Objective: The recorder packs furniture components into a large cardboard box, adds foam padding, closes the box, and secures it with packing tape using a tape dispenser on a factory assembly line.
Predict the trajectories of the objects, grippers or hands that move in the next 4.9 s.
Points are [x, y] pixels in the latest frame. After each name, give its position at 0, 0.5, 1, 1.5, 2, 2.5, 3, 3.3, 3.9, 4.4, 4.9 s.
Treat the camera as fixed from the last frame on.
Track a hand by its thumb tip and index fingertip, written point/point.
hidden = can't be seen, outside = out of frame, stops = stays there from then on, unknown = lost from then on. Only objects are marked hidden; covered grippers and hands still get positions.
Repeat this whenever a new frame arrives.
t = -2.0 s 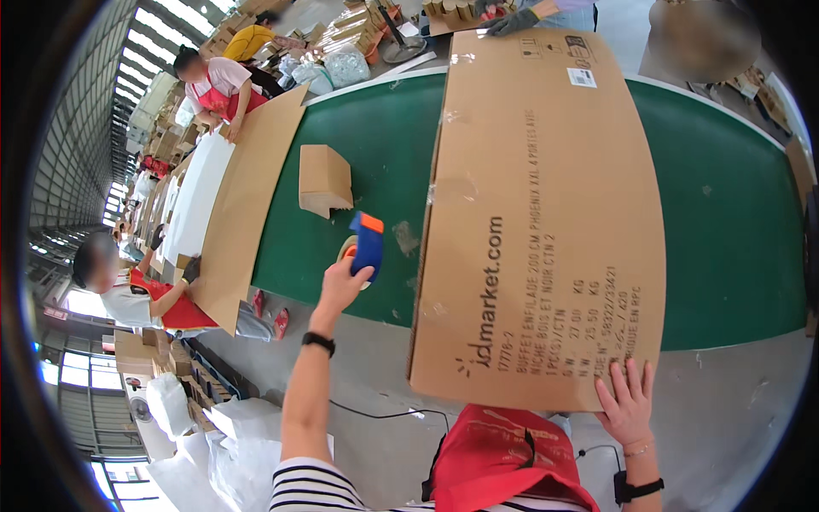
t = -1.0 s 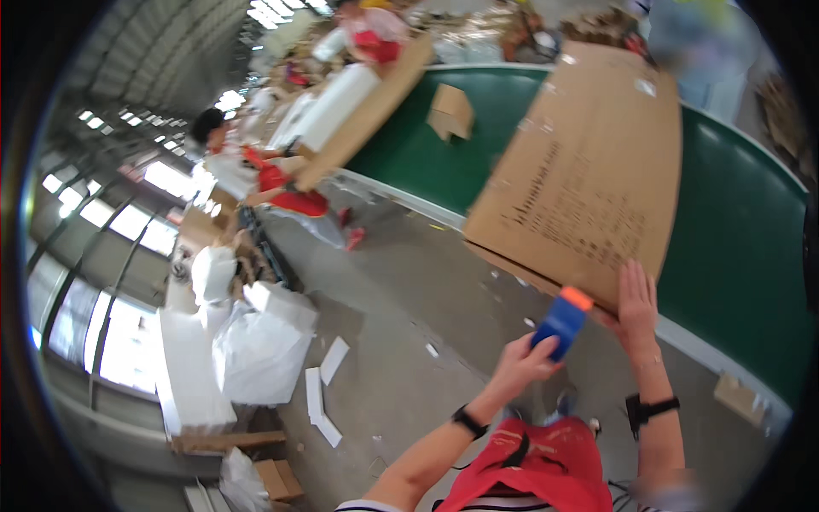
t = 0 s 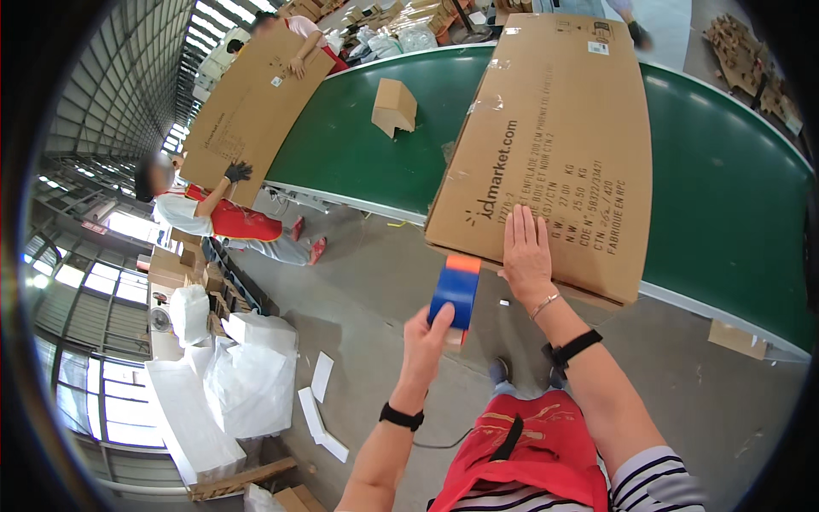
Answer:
blue and orange tape dispenser: [454, 296] [423, 398] [456, 286] [445, 367] [455, 339] [406, 268] [375, 312] [435, 270] [420, 340] [422, 378] [630, 361]
left hand: [449, 305]/[460, 309] [419, 389]/[426, 396] [442, 295]/[454, 297] [432, 379]/[442, 381] [454, 338]/[451, 349] [389, 270]/[401, 268] [358, 315]/[370, 311] [429, 276]/[428, 275] [420, 344]/[418, 338] [422, 380]/[420, 386] [629, 382]/[625, 379]
right hand: [503, 264]/[514, 213] [494, 272]/[503, 214] [502, 277]/[497, 220] [501, 277]/[481, 234] [493, 278]/[482, 228] [463, 253]/[455, 214] [462, 264]/[439, 228] [460, 266]/[432, 228] [465, 288]/[465, 269] [528, 338]/[518, 320] [643, 258]/[640, 218]

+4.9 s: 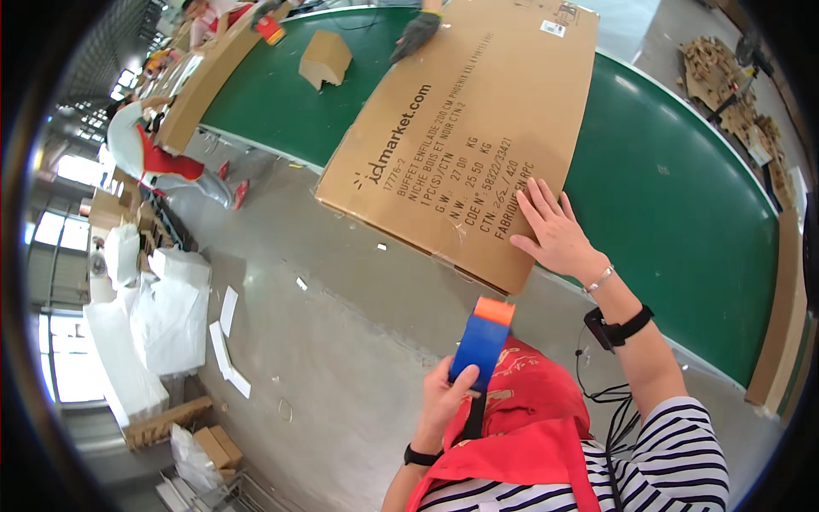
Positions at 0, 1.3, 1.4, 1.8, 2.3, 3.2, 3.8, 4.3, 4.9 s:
blue and orange tape dispenser: [482, 343] [502, 319] [500, 333] [405, 426] [336, 322] [323, 235] [291, 240] [295, 338] [359, 346]
left hand: [475, 366]/[475, 361] [495, 316]/[501, 320] [495, 332]/[501, 333] [395, 432]/[402, 426] [334, 335]/[342, 334] [313, 195]/[325, 193] [365, 114]/[369, 117] [420, 107]/[420, 106] [394, 133]/[399, 127]
right hand: [516, 237]/[524, 195] [525, 284]/[534, 231] [539, 295]/[549, 252] [515, 275]/[496, 275] [524, 318]/[520, 324] [319, 265]/[336, 251] [274, 246]/[285, 262] [280, 333]/[283, 346] [342, 349]/[348, 360]

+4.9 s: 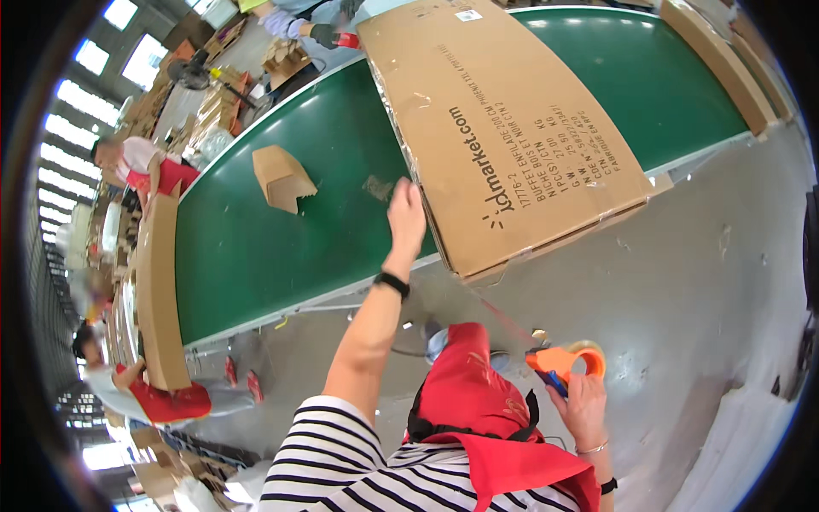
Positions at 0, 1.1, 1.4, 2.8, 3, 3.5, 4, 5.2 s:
blue and orange tape dispenser: [564, 367] [692, 198] [661, 149] [588, 280] [468, 388] [352, 406] [311, 393] outside
stack of cardboard corner protectors: [283, 178] [283, 178] [283, 178] [283, 178] [283, 178] [283, 178] [320, 151] [269, 461]
left hand: [418, 185]/[408, 181] [433, 298]/[418, 293] [644, 205]/[618, 170] [627, 316]/[593, 301] [510, 397]/[496, 384] [361, 418]/[362, 409] [317, 393]/[325, 388] outside
right hand: [551, 388]/[570, 385] [697, 218]/[702, 205] [665, 164]/[671, 154] [621, 280]/[605, 289] [504, 347]/[499, 341] [343, 183]/[346, 189] [356, 137]/[352, 146] [271, 413]/[275, 426]

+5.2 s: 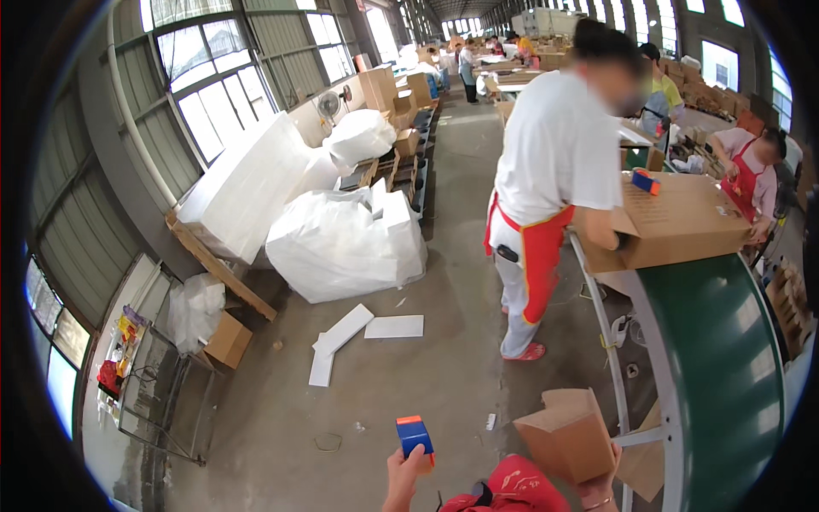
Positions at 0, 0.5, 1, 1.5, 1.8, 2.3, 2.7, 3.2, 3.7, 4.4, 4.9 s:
blue and orange tape dispenser: [415, 440] [343, 357] [388, 234] [415, 168] [403, 167] [431, 123] [471, 108] [471, 109] [525, 91] [535, 97] [535, 97]
stack of cardboard corner protectors: [567, 435] [448, 304] [426, 200] [469, 168] [471, 133] [478, 115] [488, 104] [504, 92] [535, 96] stops
left hand: [420, 447]/[423, 445] [348, 364]/[352, 368] [340, 295]/[338, 291] [415, 174]/[416, 179] [405, 171]/[405, 174] [435, 127]/[433, 128] [469, 110]/[468, 115] [472, 110]/[471, 113] [521, 95]/[522, 95] [534, 96]/[545, 92] [535, 99]/[546, 94]
right hand: [617, 443]/[594, 432] [495, 309]/[475, 311] [457, 207]/[444, 213] [493, 174]/[485, 178] [491, 137]/[483, 139] [495, 118]/[489, 120] [502, 106]/[499, 108] [513, 95]/[511, 97] [537, 100]/[537, 103] [518, 105]/[519, 111] [492, 115]/[492, 121]

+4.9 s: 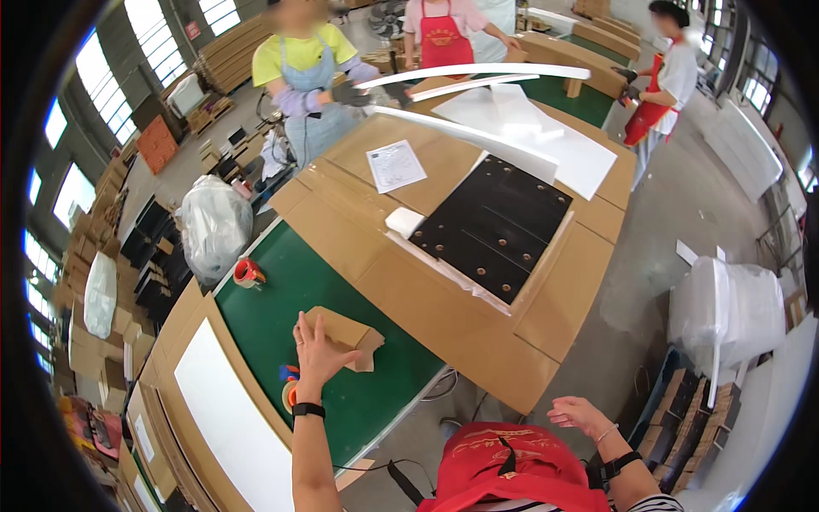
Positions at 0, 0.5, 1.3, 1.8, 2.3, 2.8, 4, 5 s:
single cardboard corner protector: [333, 328] [440, 390] [541, 356] hidden hidden hidden [572, 367] [544, 382]
short white foam strip: [535, 131] [535, 131] [535, 131] [535, 131] [534, 127] [566, 115] [521, 58] [539, 272]
left hand: [356, 357]/[320, 316] [428, 413]/[422, 377] [525, 382]/[513, 335] unknown
right hand: [556, 404]/[553, 403] [589, 373]/[583, 370] [583, 208]/[579, 208] [552, 147]/[560, 143] [540, 130]/[541, 134] [575, 116]/[571, 115] [556, 103]/[563, 94] [603, 203]/[593, 197]

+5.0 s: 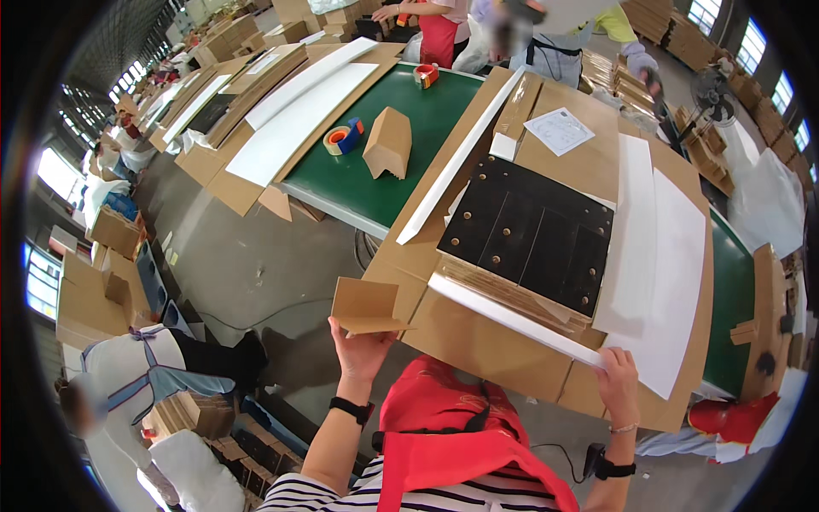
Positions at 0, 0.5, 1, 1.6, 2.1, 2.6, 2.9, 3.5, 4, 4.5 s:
single cardboard corner protector: [366, 307] [401, 306] [375, 306] [347, 304] [351, 285] [370, 284] [370, 279] [424, 279] [425, 272] [402, 251]
short white foam strip: [516, 321] [484, 294] [481, 296] [502, 319] [502, 319] [502, 319] [502, 319] [502, 319] [502, 319] [488, 306]
long white foam strip: [458, 156] [458, 156] [458, 156] [448, 161] [462, 170] [469, 166] [470, 157] [475, 157] [465, 155] [465, 148]
left hand: [326, 318]/[368, 300] [361, 320]/[401, 303] [335, 319]/[372, 298] [313, 313]/[345, 298] [320, 286]/[354, 281] [335, 284]/[367, 280] [344, 282]/[376, 278] [425, 271]/[425, 269] [422, 259]/[430, 264] [398, 234]/[405, 244]
right hand: [598, 369]/[602, 351] [573, 334]/[582, 315] [525, 273]/[536, 236] [409, 217]/[393, 210] [417, 215]/[407, 216] [424, 220]/[414, 222] [425, 211]/[423, 216] [442, 232]/[437, 231] [625, 337]/[640, 331] [578, 332]/[597, 319]

